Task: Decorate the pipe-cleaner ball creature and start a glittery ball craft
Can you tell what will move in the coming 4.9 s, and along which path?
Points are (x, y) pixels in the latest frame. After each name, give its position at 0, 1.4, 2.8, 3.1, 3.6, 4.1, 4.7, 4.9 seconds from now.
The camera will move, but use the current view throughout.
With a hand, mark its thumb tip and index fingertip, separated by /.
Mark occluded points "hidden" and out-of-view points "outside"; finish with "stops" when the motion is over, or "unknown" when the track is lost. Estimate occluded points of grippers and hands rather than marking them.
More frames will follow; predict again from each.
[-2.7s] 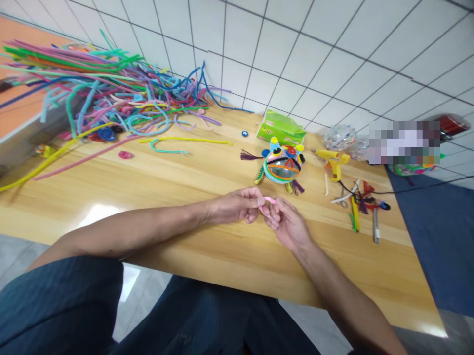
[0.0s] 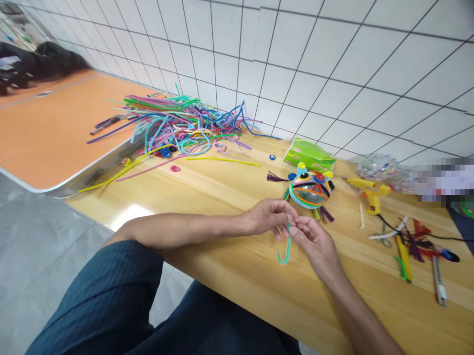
short mint green pipe cleaner: (287, 247) (295, 224) (297, 232) (293, 223) (289, 229) (292, 220) (309, 257) (312, 259)
left hand: (298, 220)/(296, 217) (285, 231)/(287, 227) (285, 226)/(284, 229) (292, 222)/(288, 225) (285, 226)/(284, 229) (293, 216)/(289, 221) (289, 224)/(285, 227) (291, 226)/(286, 228)
right hand: (288, 226)/(289, 223) (298, 227)/(297, 232) (292, 229)/(293, 235) stops

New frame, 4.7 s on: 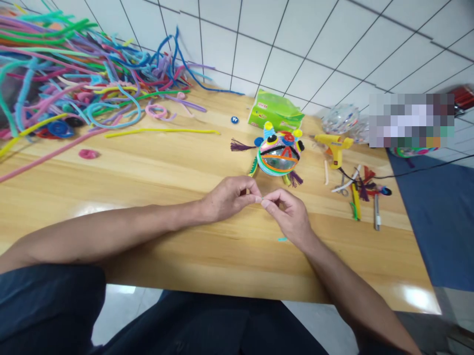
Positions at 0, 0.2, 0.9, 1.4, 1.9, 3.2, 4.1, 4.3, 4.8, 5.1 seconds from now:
short mint green pipe cleaner: (281, 235) (284, 236) (281, 225) (274, 227) (278, 231) (267, 213) (263, 201) (271, 204) (267, 200) (266, 198)
left hand: (259, 198)/(255, 202) (261, 200)/(257, 203) (259, 180)/(253, 188) (258, 188)/(254, 191) (254, 190)/(253, 194) (260, 185)/(253, 190) (260, 193)/(258, 194) (263, 199)/(265, 192) (258, 195)/(257, 196) (257, 193)/(257, 194)
right hand: (262, 201)/(263, 206) (260, 201)/(263, 206) (258, 187)/(261, 190) (258, 191)/(259, 196) (255, 195)/(259, 198) (256, 191)/(258, 198) (263, 193)/(262, 201) (266, 198)/(264, 204) (264, 195)/(262, 199) (263, 191)/(261, 196)

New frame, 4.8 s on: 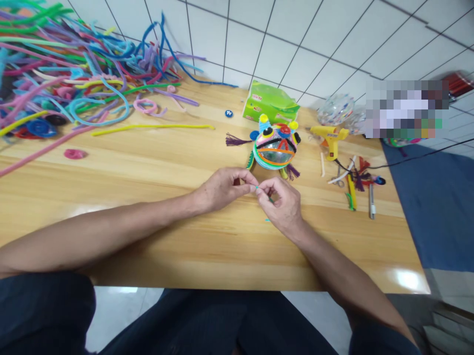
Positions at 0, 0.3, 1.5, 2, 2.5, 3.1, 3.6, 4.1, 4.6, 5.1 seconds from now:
short mint green pipe cleaner: (265, 194) (264, 193) (267, 208) (266, 202) (261, 207) (262, 206) (260, 208) (256, 194) stops

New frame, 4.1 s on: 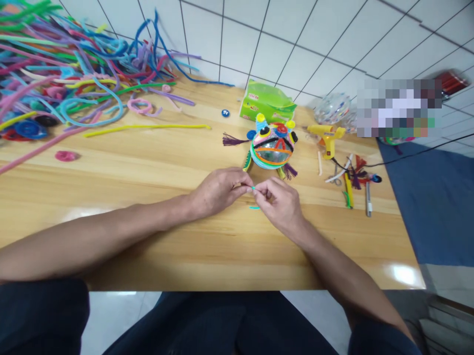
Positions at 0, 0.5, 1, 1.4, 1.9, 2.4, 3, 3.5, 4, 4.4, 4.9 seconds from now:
left hand: (249, 187)/(250, 191) (255, 182)/(251, 187) (257, 182)/(251, 187) (249, 187)/(249, 190) (254, 188)/(251, 190) (254, 185)/(250, 190) (253, 186)/(251, 189) (248, 192)/(249, 197) (253, 190)/(250, 192) (256, 187)/(250, 189) (255, 186)/(249, 189)

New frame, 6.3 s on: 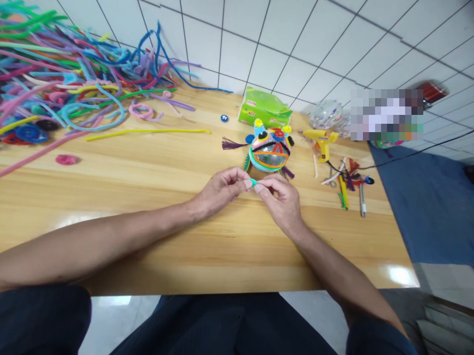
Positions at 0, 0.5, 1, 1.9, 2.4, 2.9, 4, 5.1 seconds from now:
left hand: (258, 185)/(248, 186) (258, 185)/(249, 187) (252, 184)/(247, 189) (248, 188)/(248, 192) (250, 189)/(248, 193) (250, 189)/(247, 194) (256, 186)/(248, 190) (252, 181)/(246, 185)

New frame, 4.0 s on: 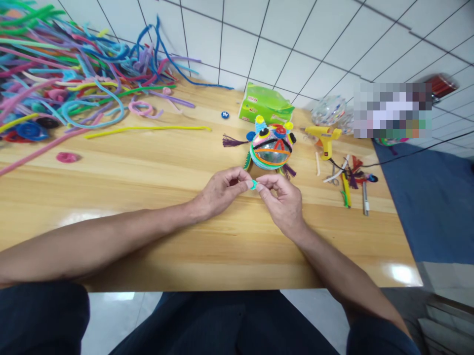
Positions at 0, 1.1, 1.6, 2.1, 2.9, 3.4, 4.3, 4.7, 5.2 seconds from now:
yellow hot glue gun: (325, 135) (325, 135) (325, 135) (325, 135) (325, 135) (325, 135) (374, 147) (311, 182) (305, 182)
left hand: (257, 184)/(248, 187) (253, 179)/(247, 183) (259, 188)/(251, 189) (253, 183)/(247, 186) (260, 186)/(250, 187) (257, 183)/(249, 187) (257, 187)/(252, 192) (257, 191)/(253, 196) (255, 192)/(254, 197)
right hand: (257, 185)/(256, 182) (253, 187)/(250, 181) (254, 187)/(253, 186) (252, 188)/(251, 183) (255, 185)/(255, 186) (345, 148)/(337, 156) (347, 158)/(354, 156) (297, 188)/(305, 189) (299, 191)/(307, 195)

